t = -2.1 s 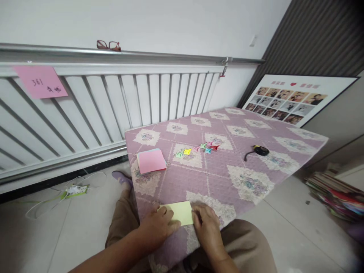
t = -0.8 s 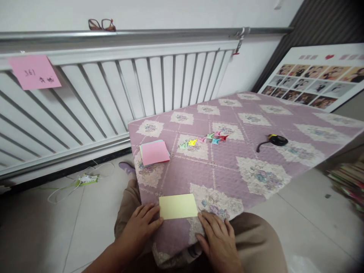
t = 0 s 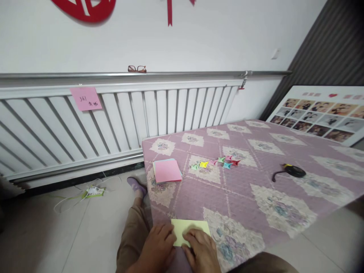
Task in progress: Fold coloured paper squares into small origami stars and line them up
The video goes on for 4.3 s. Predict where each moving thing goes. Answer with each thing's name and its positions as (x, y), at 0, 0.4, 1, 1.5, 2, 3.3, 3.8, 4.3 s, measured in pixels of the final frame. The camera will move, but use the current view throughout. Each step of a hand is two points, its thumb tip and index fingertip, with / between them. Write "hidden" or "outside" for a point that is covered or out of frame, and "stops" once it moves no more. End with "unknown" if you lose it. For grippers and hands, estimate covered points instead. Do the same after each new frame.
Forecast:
yellow paper sheet: (190, 232) (191, 233) (187, 235) (189, 251) (189, 249) (188, 239) stops
left hand: (175, 245)/(175, 239) (179, 242)/(178, 240) (173, 246)/(178, 251) (173, 262)/(179, 252) (176, 254)/(182, 255) (177, 242)/(176, 251) (177, 241)/(176, 250) (177, 241)/(175, 248)
right hand: (188, 245)/(182, 236) (188, 247)/(184, 239) (184, 245)/(185, 249) (202, 255)/(196, 256) (204, 258)/(196, 254) (198, 243)/(201, 252) stops

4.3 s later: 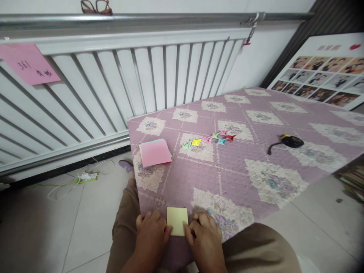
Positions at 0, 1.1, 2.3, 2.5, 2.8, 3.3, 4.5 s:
left hand: (166, 224)/(165, 230) (174, 228)/(174, 232) (165, 245)/(170, 237) (163, 244)/(170, 236) (165, 245)/(169, 236) (169, 246)/(175, 235) (159, 245)/(169, 241)
right hand: (187, 222)/(190, 232) (188, 223)/(190, 231) (186, 249)/(180, 235) (190, 249)/(181, 237) (198, 249)/(187, 238) (188, 242)/(180, 230) (188, 225)/(187, 216)

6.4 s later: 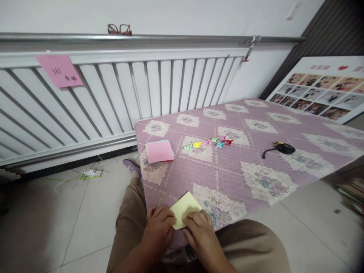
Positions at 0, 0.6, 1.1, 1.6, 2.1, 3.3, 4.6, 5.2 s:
left hand: (169, 224)/(177, 223) (168, 212)/(167, 217) (168, 210)/(165, 215) (168, 209)/(164, 213) (168, 209)/(164, 212) (172, 222)/(174, 218) (173, 219)/(176, 217) (167, 214)/(170, 215)
right hand: (186, 228)/(182, 224) (187, 217)/(187, 224) (186, 214)/(189, 223) (185, 213)/(189, 221) (184, 213)/(188, 221) (183, 227)/(177, 217) (195, 232)/(190, 223) (182, 217)/(181, 216)

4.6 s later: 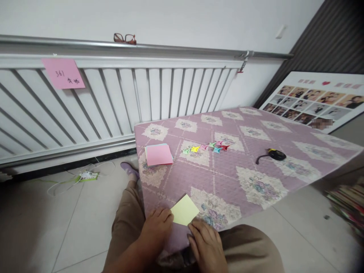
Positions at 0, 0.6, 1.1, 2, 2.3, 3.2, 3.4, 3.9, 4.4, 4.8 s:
yellow paper sheet: (184, 211) (181, 208) (173, 217) (178, 215) stops
left hand: (171, 221)/(174, 219) (166, 216)/(168, 217) (153, 190)/(155, 194) (175, 238)/(177, 223) (178, 245)/(178, 221) (174, 237)/(177, 224) (173, 232)/(177, 224) (173, 235)/(176, 225) (175, 238)/(176, 224) (172, 228)/(174, 224)
right hand: (192, 233)/(188, 225) (180, 219)/(179, 218) (183, 209)/(183, 216) (187, 225)/(180, 218) (186, 224)/(180, 220) (185, 228)/(180, 219) (186, 232)/(180, 219) (186, 231)/(180, 220) (185, 226)/(180, 220) (188, 228)/(182, 221)

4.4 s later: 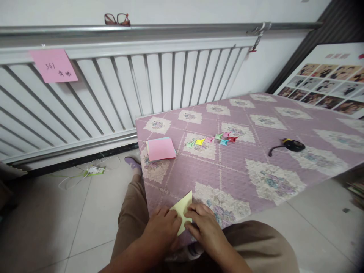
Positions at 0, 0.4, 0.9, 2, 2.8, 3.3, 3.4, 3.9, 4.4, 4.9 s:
left hand: (179, 235)/(180, 221) (176, 225)/(178, 221) (172, 218)/(174, 221) (169, 212)/(167, 216) (170, 213)/(166, 215) (171, 212)/(165, 213) (171, 212)/(165, 213) (171, 212)/(166, 213) (171, 212)/(166, 213) (173, 211)/(172, 209)
right hand: (190, 223)/(184, 217) (193, 226)/(186, 219) (191, 220)/(188, 222) (189, 215)/(188, 218) (188, 210)/(190, 218) stops

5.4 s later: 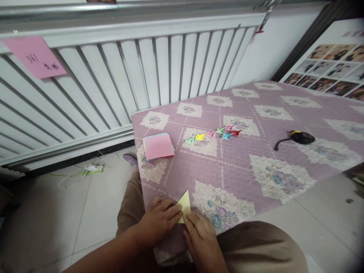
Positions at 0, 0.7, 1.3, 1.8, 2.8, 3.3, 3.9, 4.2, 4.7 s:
yellow paper sheet: (184, 207) (183, 211) (181, 211) (181, 211) (181, 220) stops
left hand: (176, 222)/(183, 215) (168, 229)/(183, 222) (158, 228)/(169, 222) (167, 225)/(166, 223) (173, 224)/(179, 225) (175, 223)/(176, 227) (175, 222)/(174, 228) stops
right hand: (189, 226)/(183, 216) (191, 239)/(189, 224) (190, 239)/(185, 224) (187, 225)/(185, 218) (194, 225)/(189, 225) (193, 225)/(192, 229) (193, 223)/(193, 229) (194, 222)/(195, 229) (193, 221)/(197, 230)

